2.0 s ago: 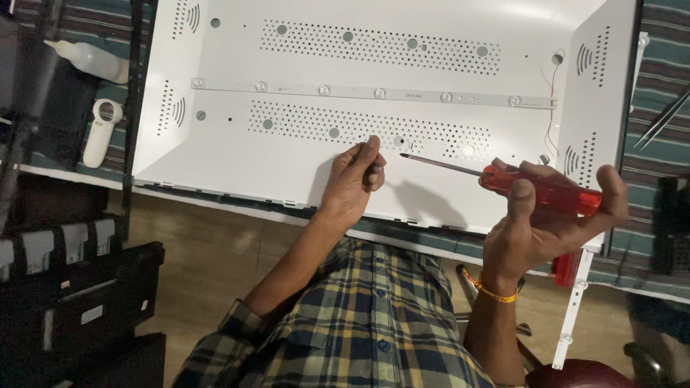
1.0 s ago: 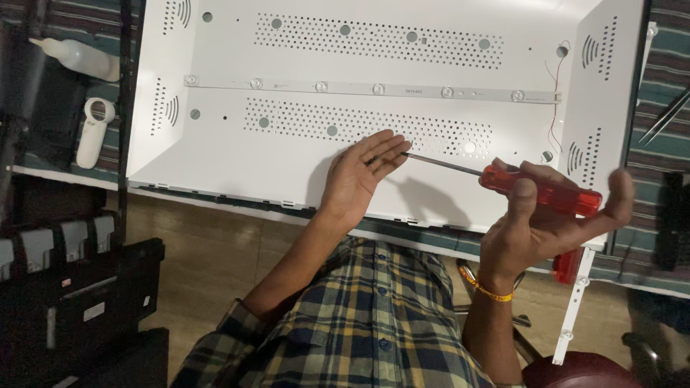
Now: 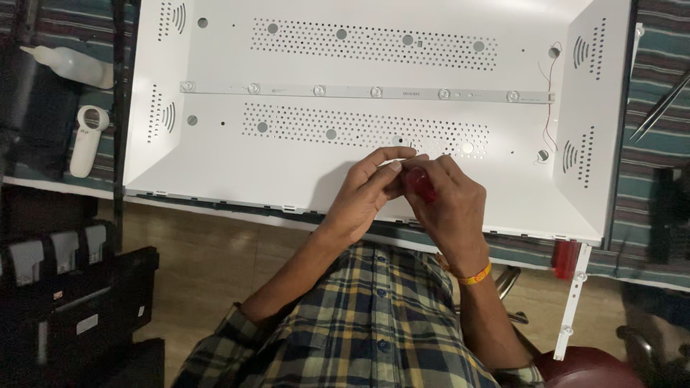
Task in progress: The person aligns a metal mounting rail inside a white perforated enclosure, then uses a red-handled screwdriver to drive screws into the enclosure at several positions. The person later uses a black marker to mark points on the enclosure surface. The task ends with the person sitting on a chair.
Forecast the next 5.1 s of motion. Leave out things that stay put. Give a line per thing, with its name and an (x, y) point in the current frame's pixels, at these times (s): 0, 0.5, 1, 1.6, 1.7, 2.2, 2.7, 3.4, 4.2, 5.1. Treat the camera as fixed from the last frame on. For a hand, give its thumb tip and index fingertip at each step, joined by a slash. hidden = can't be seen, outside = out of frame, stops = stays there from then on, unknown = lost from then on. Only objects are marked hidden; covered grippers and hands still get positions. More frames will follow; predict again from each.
red-handled screwdriver: (420, 183) (454, 175) (451, 165) (507, 180) (504, 179) (469, 159) (461, 149) (412, 120) (375, 103) (375, 105)
small dark screw: hidden hidden hidden hidden hidden (371, 146) (370, 150) (364, 137) (356, 134) (358, 135)
left hand: (393, 165)/(411, 156) (387, 157)/(404, 149) (379, 152)/(389, 146) (382, 157)/(395, 158) (380, 157)/(394, 158) (352, 145)/(365, 142) (354, 150)/(369, 148) (287, 151)/(298, 138) (296, 156)/(299, 137) (300, 149)/(319, 140)
right hand: (403, 185)/(411, 161) (430, 167)/(436, 157) (429, 162)/(444, 128) (548, 195)/(608, 175) (537, 204)/(597, 181) (467, 159)/(547, 147) (455, 157)/(539, 127) (402, 129)/(450, 84) (368, 116)/(377, 60) (358, 120)/(362, 65)

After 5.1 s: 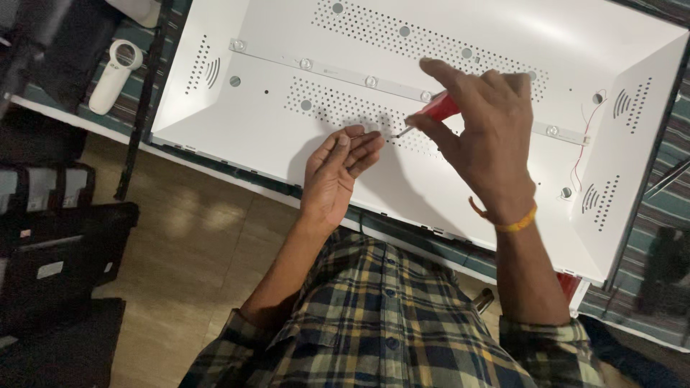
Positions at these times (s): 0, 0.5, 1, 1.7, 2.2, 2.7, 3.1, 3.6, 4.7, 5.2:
red-handled screwdriver: (433, 111) (437, 114) (436, 116) (430, 116) (429, 116) (462, 113) (506, 162) (502, 176) (648, 221) (617, 208)
small dark screw: hidden hidden hidden hidden hidden hidden (399, 142) (409, 144) (563, 196) (548, 194)
left hand: (342, 138)/(360, 133) (340, 137)/(358, 139) (355, 135)/(359, 129) (356, 130)/(366, 130) (358, 130)/(369, 124) (365, 135)/(370, 127) (372, 130)/(385, 138) (385, 135)/(400, 141) (410, 153)/(429, 142) (409, 153)/(429, 159)
right hand: (411, 122)/(433, 70) (407, 126)/(429, 64) (408, 129)/(430, 65) (406, 131)/(434, 58) (404, 128)/(426, 53) (439, 114)/(492, 71) (536, 162)/(591, 149) (525, 177)/(575, 176) (630, 216)/outside (603, 199)/(688, 205)

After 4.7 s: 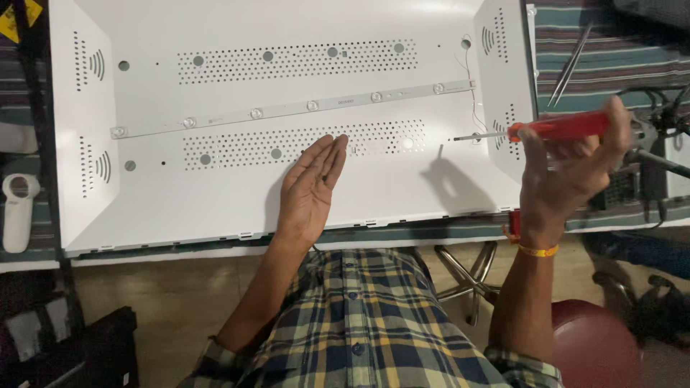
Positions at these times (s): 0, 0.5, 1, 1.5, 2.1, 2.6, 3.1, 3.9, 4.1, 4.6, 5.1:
red-handled screwdriver: (534, 130) (509, 129) (498, 131) (488, 130) (495, 125) (489, 124) (479, 133) (512, 149) (463, 159) (440, 157) (424, 155)
small dark screw: (456, 139) (447, 143) stops
left hand: (317, 157)/(332, 140) (317, 158)/(341, 154) (317, 158)/(340, 158) (332, 163)/(349, 159) (331, 158)/(345, 153) (346, 167)/(352, 160) (344, 164)/(351, 157) (344, 158)/(350, 157) (339, 152)/(351, 153) (330, 151)/(348, 159) (330, 149)/(346, 165)
right hand: (522, 131)/(606, 113) (498, 125)/(555, 103) (486, 128)/(533, 94) (476, 134)/(520, 83) (475, 128)/(525, 74) (476, 128)/(527, 70) (471, 112)/(511, 91) (556, 144)/(599, 135) (497, 159)/(535, 145) (470, 157)/(505, 142) (441, 160)/(474, 125)

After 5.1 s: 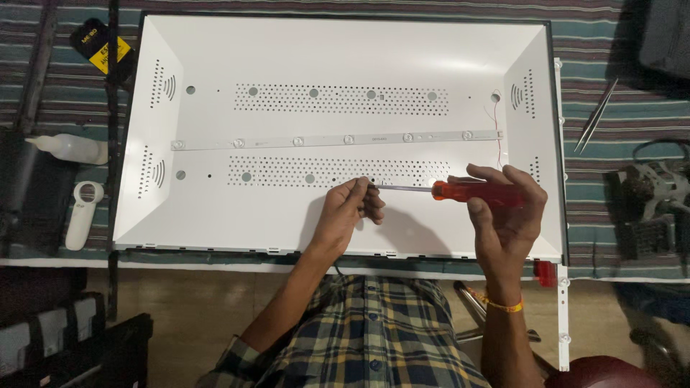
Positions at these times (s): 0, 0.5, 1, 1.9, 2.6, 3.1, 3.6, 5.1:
red-handled screwdriver: (453, 191) (532, 105) (527, 75) (512, 67) (511, 63) (511, 58) (507, 61) (511, 69)
small dark screw: (373, 185) (462, 107) (472, 96) (468, 100) stops
left hand: (362, 178)/(375, 194) (360, 189)/(375, 183) (353, 186)/(372, 187) (354, 185)/(371, 186) (341, 181)/(355, 174) (342, 180)/(351, 184) (350, 181)/(358, 183) (352, 185)/(362, 183)
right hand: (469, 197)/(503, 167) (529, 101)/(589, 81) (529, 68)/(564, 34) (500, 62)/(530, 14) (495, 57)/outside (494, 52)/outside (490, 51)/outside (501, 57)/(550, 13)

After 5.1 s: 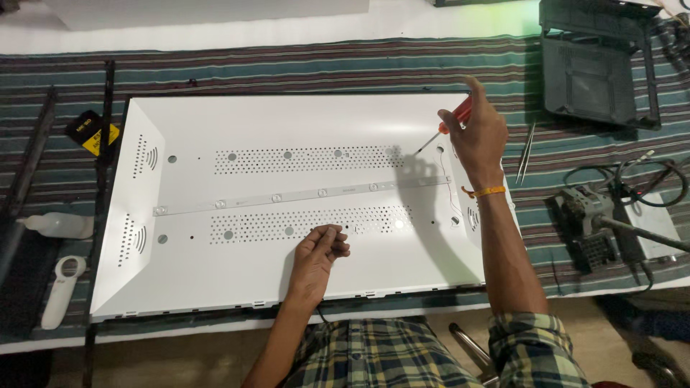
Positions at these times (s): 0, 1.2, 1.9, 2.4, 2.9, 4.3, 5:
red-handled screwdriver: (448, 124) (388, 198) (380, 203) (366, 131) (329, 128) (312, 115) (328, 116)
small dark screw: hidden (323, 217) (313, 217) (323, 151) (297, 153) (294, 152) (306, 152)
left hand: (330, 233)/(339, 231) (313, 217)/(326, 223) (301, 212)/(328, 226) (297, 244)/(296, 229) (268, 243)/(275, 238) (235, 234)/(247, 223) (232, 229)/(242, 231)
right hand: (439, 116)/(468, 83) (398, 193)/(416, 162) (388, 203)/(418, 168) (368, 130)/(385, 94) (329, 126)/(330, 92) (302, 105)/(299, 55) (319, 103)/(327, 64)

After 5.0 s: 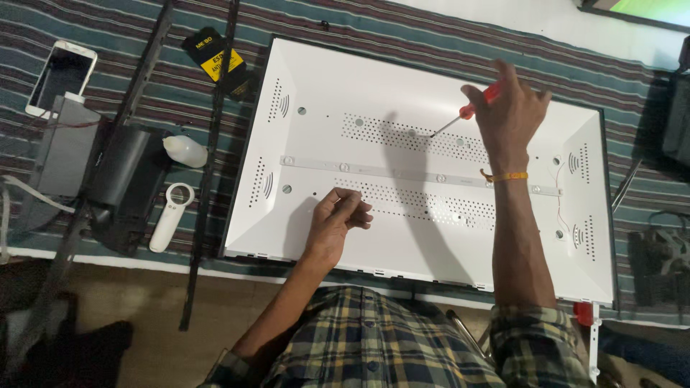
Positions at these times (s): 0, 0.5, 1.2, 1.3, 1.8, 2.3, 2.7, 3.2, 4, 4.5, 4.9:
red-handled screwdriver: (471, 108) (470, 109) (465, 108) (467, 108) (481, 103) (413, 169) (395, 171) (374, 114) (355, 91) (333, 77) (343, 77)
small dark screw: hidden hidden hidden hidden hidden (343, 169) (329, 175) (324, 129) (324, 114) stops
left hand: (354, 196)/(358, 199) (356, 195)/(360, 197) (353, 198)/(358, 196) (354, 197)/(359, 196) (354, 195)/(358, 190) (325, 171)/(335, 172) (320, 174)/(325, 178) (294, 164)/(317, 172) (303, 172)/(321, 183) (310, 175)/(327, 186) (316, 176)/(332, 187)
right hand: (464, 91)/(496, 56) (461, 97)/(492, 60) (459, 106)/(492, 51) (454, 97)/(491, 60) (492, 87)/(518, 66) (436, 163)/(457, 143) (407, 182)/(433, 140) (372, 115)/(401, 76) (349, 92)/(362, 51) (329, 77)/(316, 18) (332, 64)/(342, 18)

